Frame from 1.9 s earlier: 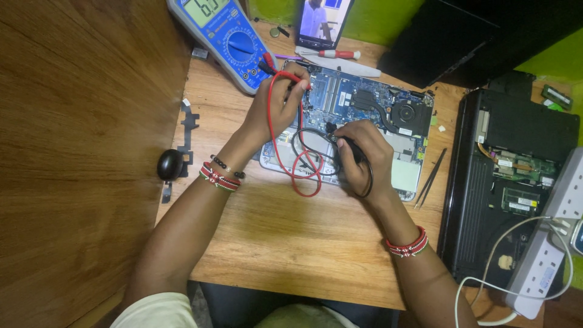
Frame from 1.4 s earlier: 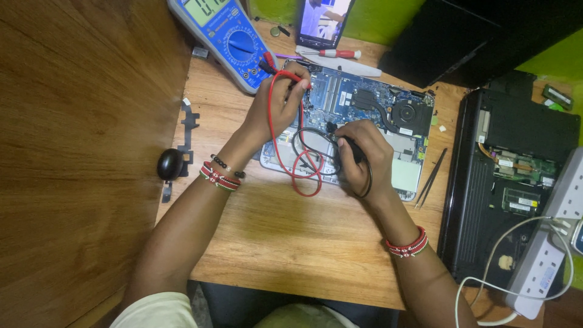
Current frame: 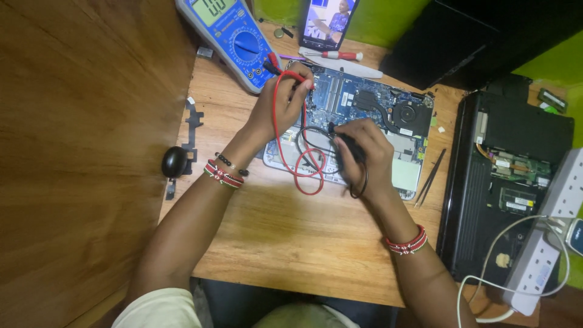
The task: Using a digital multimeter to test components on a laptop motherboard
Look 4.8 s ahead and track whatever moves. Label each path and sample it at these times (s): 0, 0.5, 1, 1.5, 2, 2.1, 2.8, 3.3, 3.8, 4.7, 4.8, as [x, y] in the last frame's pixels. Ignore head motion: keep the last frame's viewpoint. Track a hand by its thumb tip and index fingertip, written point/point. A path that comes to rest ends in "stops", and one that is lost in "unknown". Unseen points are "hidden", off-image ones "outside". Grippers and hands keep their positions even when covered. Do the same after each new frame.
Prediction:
black multimeter probe with lead: [345, 140] [360, 110] [362, 115] [365, 110] [360, 111] [360, 111] [359, 114] [359, 114] [360, 112] [359, 116] [357, 116]
right hand: [336, 137]/[335, 131] [344, 107]/[350, 101] [341, 106]/[344, 112] [338, 107]/[343, 109] stops

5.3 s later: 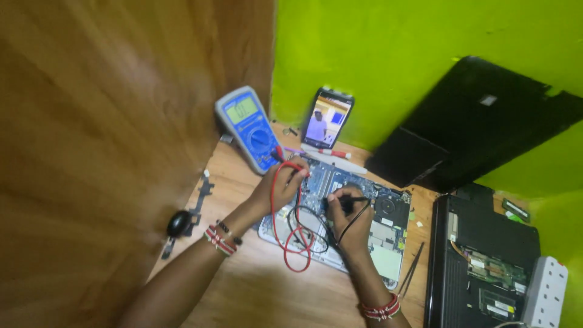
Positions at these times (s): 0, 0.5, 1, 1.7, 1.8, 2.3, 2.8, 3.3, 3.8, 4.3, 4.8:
black multimeter probe with lead: [346, 200] [347, 199] [348, 199] [347, 199] [347, 199] [353, 195] [346, 190] [358, 190] [355, 189] stops
right hand: [326, 196]/[331, 197] [327, 194]/[331, 197] [329, 192]/[334, 196] [331, 192]/[337, 196] [331, 193]/[336, 197] [345, 188]/[345, 186] [342, 188]/[337, 182] [353, 188]/[351, 182] stops

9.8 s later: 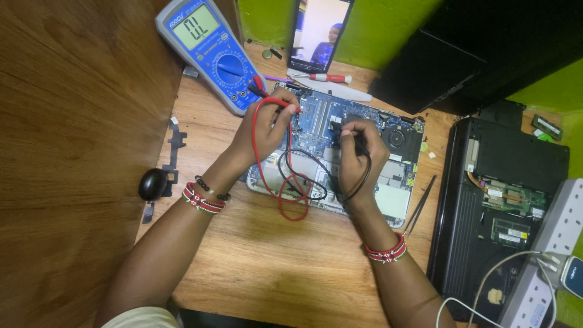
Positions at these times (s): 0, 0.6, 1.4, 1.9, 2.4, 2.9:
red multimeter probe with lead: [290, 107] [290, 106] [289, 105] [290, 106] [288, 104] [326, 126]
black multimeter probe with lead: [352, 136] [351, 140] [332, 127] [325, 127] [325, 123] [338, 135]
left hand: [293, 103]/[298, 105] [293, 105]/[298, 107] [293, 104]/[298, 106] [295, 103]/[299, 104] [295, 105]/[299, 104] [314, 126]/[335, 111]
right hand: [346, 129]/[343, 130] [342, 134]/[340, 135] [336, 129]/[324, 120] [329, 131]/[317, 118] [332, 130]/[321, 115] [331, 132]/[325, 117]

